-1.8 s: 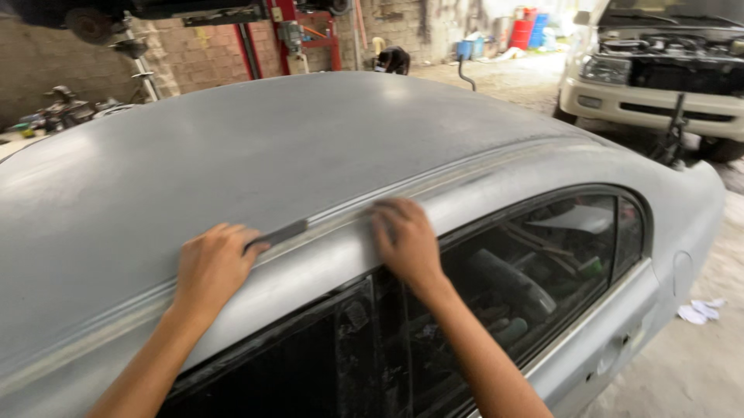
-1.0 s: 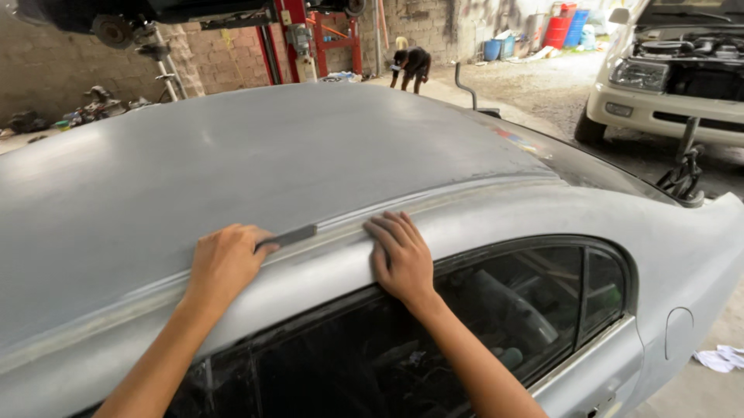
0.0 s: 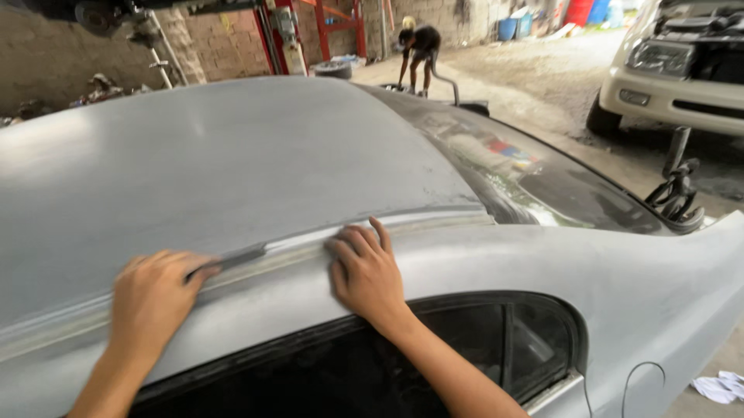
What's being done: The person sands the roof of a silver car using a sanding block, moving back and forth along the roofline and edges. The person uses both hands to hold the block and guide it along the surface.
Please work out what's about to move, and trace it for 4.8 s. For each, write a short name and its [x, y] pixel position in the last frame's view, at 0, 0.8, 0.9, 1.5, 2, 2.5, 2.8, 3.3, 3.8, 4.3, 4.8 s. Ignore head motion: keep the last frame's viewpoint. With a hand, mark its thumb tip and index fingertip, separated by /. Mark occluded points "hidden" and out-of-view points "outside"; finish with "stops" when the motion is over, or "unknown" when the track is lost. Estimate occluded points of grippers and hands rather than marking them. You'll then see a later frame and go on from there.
dark gray folded sandpaper sanding block: [229, 260] [310, 234] [313, 236] [359, 232] [408, 231] [426, 222] [430, 219] [437, 217] [437, 217] [413, 218] [431, 215]
left hand: [215, 270]/[216, 263] [281, 244]/[279, 250] [287, 241]/[288, 242] [342, 240]/[342, 243] [380, 236]/[382, 232] [409, 224]/[404, 233] [414, 221]/[412, 232] [410, 217]/[408, 226] [414, 218]/[410, 225] [407, 220]/[402, 227] [391, 218]/[395, 229]
right hand: [343, 261]/[335, 246] [402, 248]/[392, 237] [405, 248]/[393, 238] [470, 246]/[459, 235] [466, 250]/[455, 239] [484, 245]/[476, 229] [492, 241]/[484, 217] [477, 233]/[479, 197] [478, 234]/[478, 203] [480, 235]/[481, 199] [480, 235]/[482, 198]

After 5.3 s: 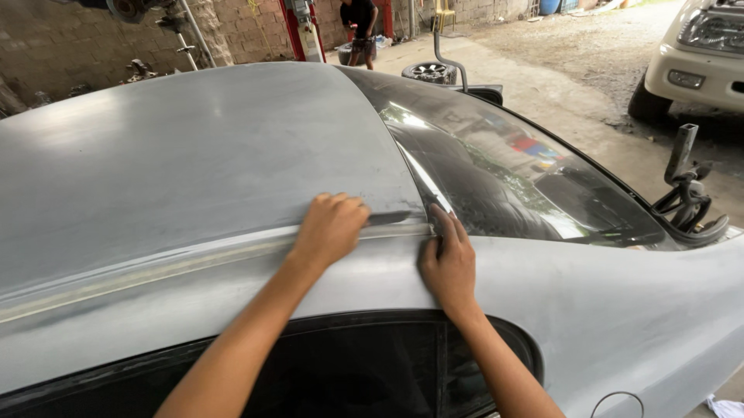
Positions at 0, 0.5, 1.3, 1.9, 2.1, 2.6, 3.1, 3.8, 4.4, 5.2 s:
dark gray folded sandpaper sanding block: [381, 218] [379, 219] [355, 223] [362, 221] [363, 223] [328, 219] [391, 213] [404, 208] [393, 208] [360, 209]
left hand: [364, 218]/[359, 225] [357, 221]/[360, 229] [339, 222]/[345, 227] [337, 216]/[337, 224] [332, 220]/[332, 230] [320, 223]/[319, 228] [364, 208]/[361, 217] [391, 206]/[383, 211] [378, 207]/[371, 212] [341, 208]/[339, 214]
right hand: [437, 239]/[435, 206] [433, 242]/[428, 200] [434, 236]/[424, 217] [442, 237]/[428, 227] [456, 244]/[440, 229] [448, 240]/[434, 229] [463, 218]/[449, 205] [451, 217]/[441, 210] [445, 221]/[437, 209] [455, 222]/[444, 214]

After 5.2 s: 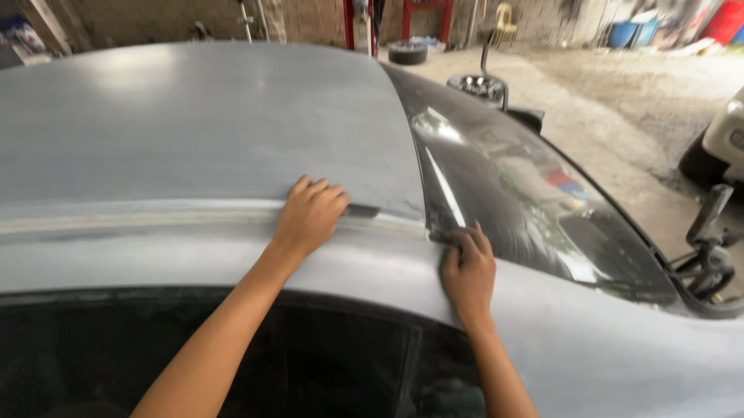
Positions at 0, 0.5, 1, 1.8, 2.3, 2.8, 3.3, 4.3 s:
dark gray folded sandpaper sanding block: [356, 210] [343, 206] [367, 213] [321, 215] [317, 209] [303, 209] [316, 213] [341, 216]
left hand: [336, 205]/[332, 211] [330, 207]/[336, 203] [335, 200]/[337, 211] [298, 207]/[294, 212] [299, 204]/[298, 211] [298, 203]/[300, 209] [302, 202]/[304, 213] [328, 212]/[320, 216]
right hand: [456, 248]/[447, 236] [457, 244]/[452, 225] [418, 236]/[408, 221] [413, 244]/[400, 230] stops

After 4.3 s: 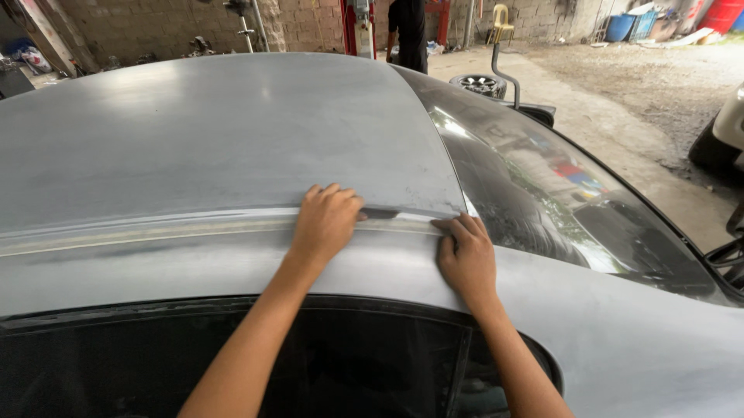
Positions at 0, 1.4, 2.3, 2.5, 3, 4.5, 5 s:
dark gray folded sandpaper sanding block: [373, 214] [348, 212] [355, 214] [378, 216] [365, 211] [389, 208] [441, 208]
left hand: [361, 210]/[353, 215] [331, 212]/[331, 210] [322, 211]/[347, 206] [336, 206]/[361, 203] [326, 208]/[358, 196] [320, 230]/[315, 218] [322, 231]/[319, 219]
right hand: [451, 238]/[437, 225] [452, 236]/[437, 224] [456, 240]/[439, 226] [455, 239]/[439, 225] [455, 239]/[438, 225] [413, 212]/[420, 206] [452, 215]/[457, 205]

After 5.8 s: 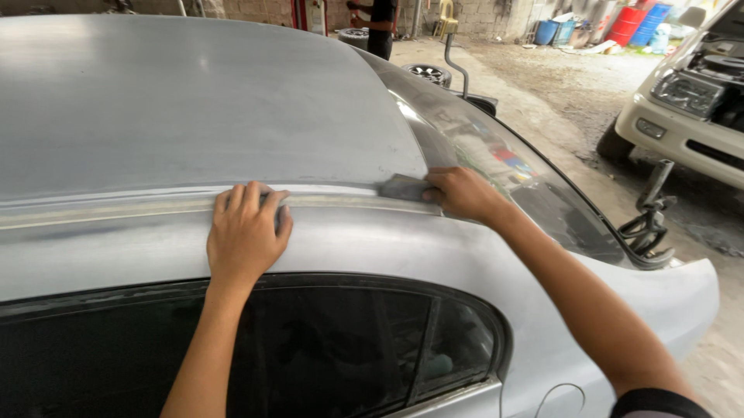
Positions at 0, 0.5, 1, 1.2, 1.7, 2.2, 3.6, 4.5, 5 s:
dark gray folded sandpaper sanding block: [406, 188] [413, 190] [370, 187] [360, 188] [320, 184] [322, 183] [254, 182] [224, 179] [202, 180]
left hand: [285, 207]/[281, 196] [283, 208]/[278, 197] [284, 209]/[278, 196] [283, 209]/[278, 196] [279, 210]/[272, 194] [255, 206]/[240, 191] [178, 214]/[163, 195] [95, 209]/[90, 200] [113, 204]/[109, 201]
right hand: [428, 195]/[436, 194] [431, 195]/[433, 190] [397, 193]/[402, 189] [387, 194]/[391, 189] [353, 189]/[356, 185] [343, 189]/[341, 182] [281, 185]/[292, 178] [234, 183]/[244, 173] [228, 184]/[231, 169]

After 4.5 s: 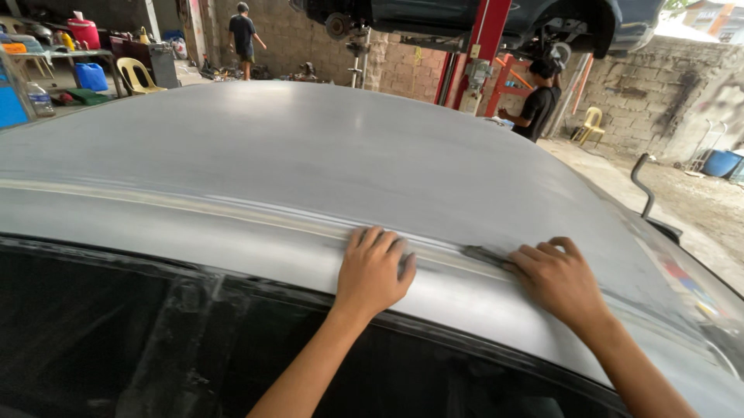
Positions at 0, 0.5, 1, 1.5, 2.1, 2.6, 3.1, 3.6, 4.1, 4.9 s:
dark gray folded sandpaper sanding block: [489, 257] [464, 250] [444, 242] [439, 243] [403, 237] [420, 242] [356, 231] [332, 226] [336, 226] [359, 232]
left hand: [415, 256]/[405, 246] [423, 255]/[411, 249] [408, 248]/[393, 235] [372, 259]/[366, 236] [343, 256]/[336, 234] [322, 249]/[318, 228] [305, 245]/[303, 231] [291, 243]/[295, 226] [262, 239]/[262, 218] [227, 246]/[225, 218]
right hand: [501, 263]/[507, 256] [491, 261]/[493, 249] [466, 253]/[473, 246] [450, 251]/[457, 245] [428, 246]/[438, 242] [428, 244]/[435, 237] [377, 236]/[385, 231] [359, 234]/[371, 230] [343, 230]/[355, 226] [358, 232]/[364, 226]

